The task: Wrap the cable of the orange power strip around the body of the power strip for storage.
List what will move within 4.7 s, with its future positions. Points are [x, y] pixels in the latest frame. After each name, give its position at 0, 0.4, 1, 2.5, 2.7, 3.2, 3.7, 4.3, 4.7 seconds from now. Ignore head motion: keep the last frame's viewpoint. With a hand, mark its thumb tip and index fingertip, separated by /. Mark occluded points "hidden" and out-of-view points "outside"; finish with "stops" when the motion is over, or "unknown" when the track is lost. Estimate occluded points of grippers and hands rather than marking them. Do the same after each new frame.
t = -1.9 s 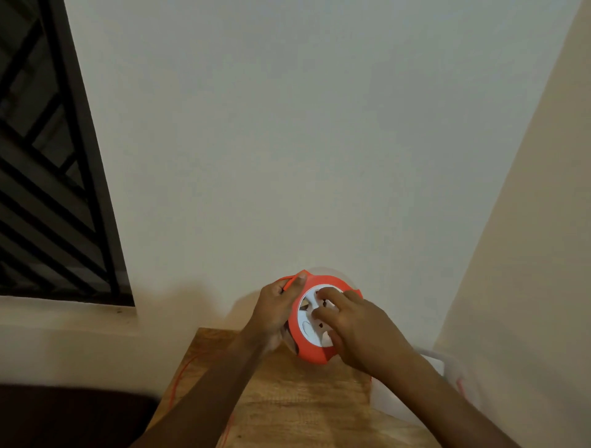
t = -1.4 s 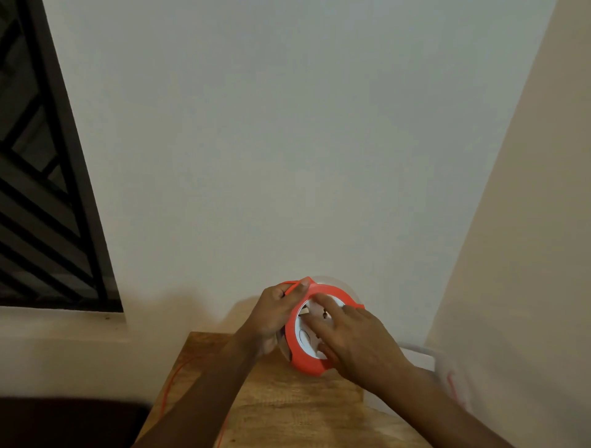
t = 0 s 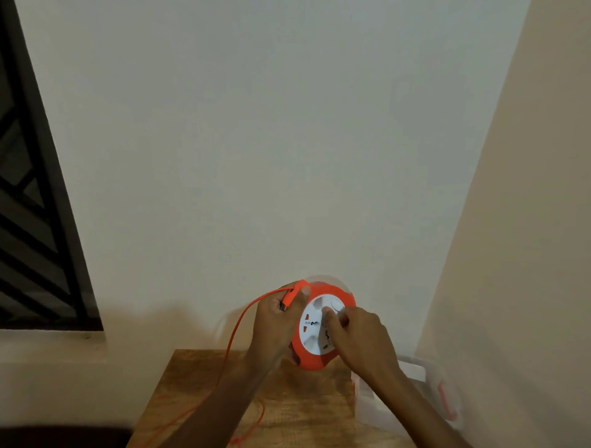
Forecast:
orange round power strip with cable: [321, 324] [318, 325] [324, 330] [305, 318] [303, 320] [302, 326] [307, 320] [286, 338] [284, 344]
left hand: [305, 289]/[305, 290] [301, 284]/[306, 290] [307, 286]/[312, 288] [283, 274]/[291, 279] [280, 275]/[289, 275] [290, 276]/[298, 273] [286, 283]/[287, 285] [263, 295]/[275, 304] [263, 303]/[273, 307]
right hand: [326, 309]/[333, 333] [329, 367]/[319, 347] [322, 365]/[305, 331] [325, 356]/[299, 328] [314, 358]/[287, 321] [306, 339]/[302, 314] [291, 300]/[308, 309] [297, 366]/[280, 350] [282, 362]/[271, 323]

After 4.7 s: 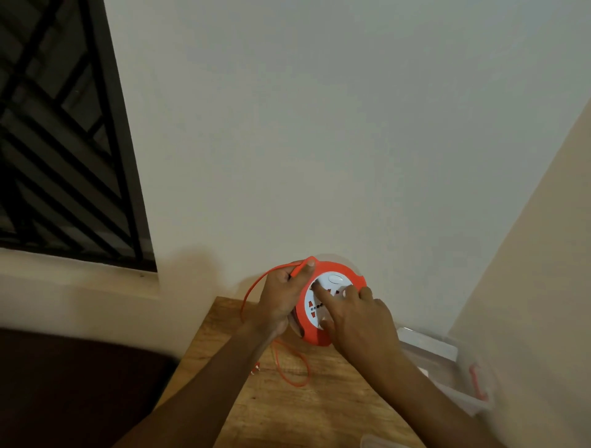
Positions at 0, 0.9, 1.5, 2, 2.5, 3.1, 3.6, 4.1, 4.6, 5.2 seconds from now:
orange round power strip with cable: [329, 300] [324, 297] [324, 297] [322, 289] [322, 290] [322, 290] [327, 287] [331, 292] [334, 297] [331, 288]
left hand: [312, 259]/[321, 265] [303, 261]/[311, 271] [309, 256]/[315, 259] [303, 248]/[309, 253] [306, 254]/[312, 263] [304, 248]/[315, 253] [309, 250]/[316, 254] [317, 260]/[317, 276] [323, 257]/[328, 258] [325, 248]/[326, 247]
right hand: [324, 317]/[317, 280] [321, 298]/[325, 299] [320, 325]/[302, 302] [306, 311]/[302, 275] [317, 297]/[326, 273] [327, 316]/[311, 288] [316, 301]/[324, 267] [326, 290]/[340, 288] [334, 315]/[326, 291] [316, 293]/[340, 271]

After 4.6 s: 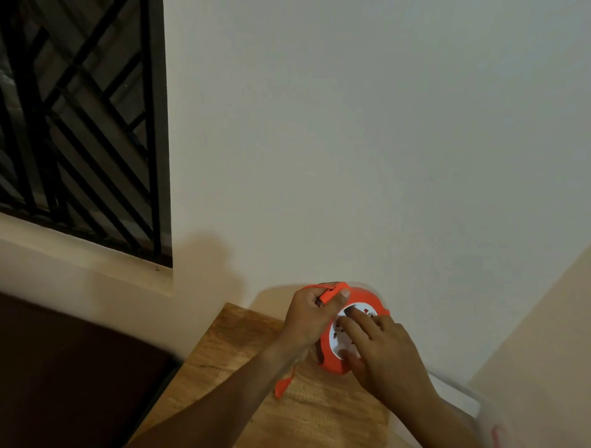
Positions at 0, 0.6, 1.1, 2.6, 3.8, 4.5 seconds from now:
orange round power strip with cable: [354, 330] [352, 321] [363, 314] [348, 312] [352, 324] [354, 298]
left hand: [346, 285]/[351, 287] [349, 275]/[350, 274] [350, 277]/[351, 287] [344, 262]/[348, 265] [353, 280]/[350, 272] [340, 256]/[341, 258]
right hand: [350, 349]/[345, 322] [334, 322]/[363, 303] [362, 290]/[379, 303] [338, 337]/[324, 302] [360, 351]/[338, 317] [337, 299]/[355, 265]

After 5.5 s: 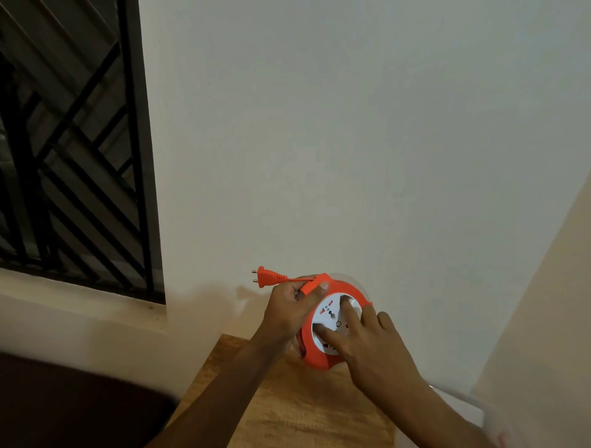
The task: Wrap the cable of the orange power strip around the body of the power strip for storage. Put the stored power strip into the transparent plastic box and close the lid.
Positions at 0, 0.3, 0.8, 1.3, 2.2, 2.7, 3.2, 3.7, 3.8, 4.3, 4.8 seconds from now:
orange round power strip with cable: [336, 322] [339, 323] [335, 333] [321, 350] [251, 384] [246, 384] [243, 380] stops
transparent plastic box: [452, 423] [452, 423] [452, 423] [452, 423] [452, 423] [452, 423] [452, 423] [450, 430] [450, 430] [438, 429] [339, 383]
left hand: [325, 282]/[325, 281] [326, 282]/[327, 281] [316, 289]/[323, 297] [298, 312]/[306, 322] [229, 379]/[231, 376] [227, 377]/[230, 371] [351, 393]/[347, 382] [424, 406]/[408, 385] [426, 413]/[408, 392] [403, 410]/[395, 412] [299, 373]/[293, 378]
right hand: [353, 385]/[335, 338] [323, 353]/[323, 304] [357, 333]/[355, 305] [355, 356]/[356, 346] [270, 391]/[277, 380] [265, 388]/[271, 381] outside/[417, 443] outside outside outside outside

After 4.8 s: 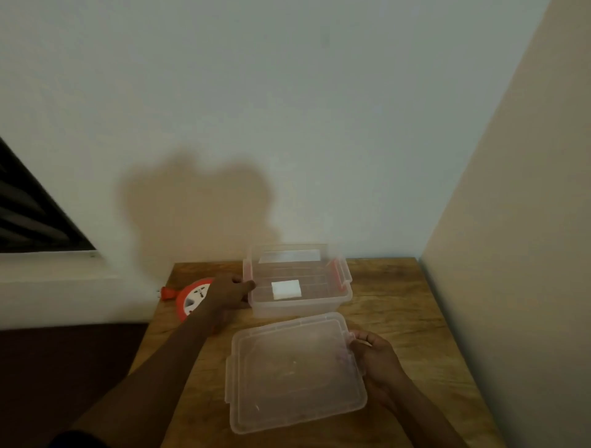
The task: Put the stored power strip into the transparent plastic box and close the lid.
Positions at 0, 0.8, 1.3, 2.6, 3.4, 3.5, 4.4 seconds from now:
orange round power strip with cable: [199, 300] [199, 300] [199, 300] [199, 300] [204, 302] [200, 304] [226, 251]
transparent plastic box: [297, 281] [284, 289] stops
transparent plastic lid: [295, 372] [284, 389] [290, 381] [287, 366] stops
left hand: [253, 284]/[249, 288] [242, 299]/[236, 295] [242, 301]/[237, 294] [198, 287]/[202, 290] [193, 301]/[177, 292] [189, 303]/[173, 296] [223, 264]/[213, 249]
right hand: [344, 341]/[341, 341] [332, 369]/[327, 364] [339, 358]/[335, 357] [273, 362]/[278, 357] [202, 308]/[230, 290] [198, 307]/[224, 295] [236, 249]/[253, 235]

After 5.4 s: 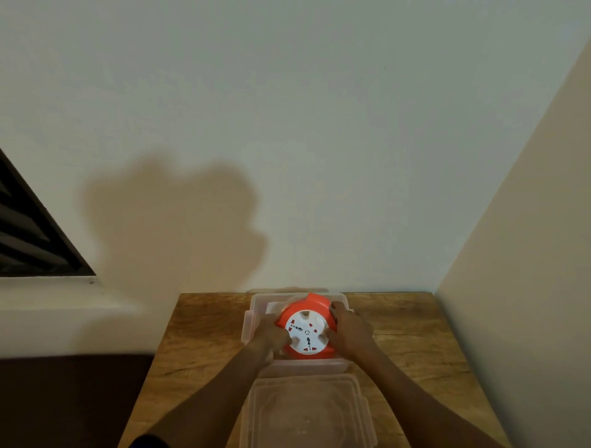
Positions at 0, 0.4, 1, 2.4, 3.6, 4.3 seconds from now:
transparent plastic lid: [307, 417] [307, 417] [307, 417] [326, 341] [303, 326] [300, 328]
left hand: [297, 340]/[292, 321] [302, 342]/[293, 323] [273, 313]/[277, 309] [236, 339]/[250, 341] [242, 319]/[242, 327] [252, 331]/[259, 331]
right hand: [324, 328]/[330, 306] [323, 330]/[328, 309] [369, 356]/[370, 353] [410, 349]/[402, 344] [353, 328]/[350, 324] [349, 333]/[345, 333]

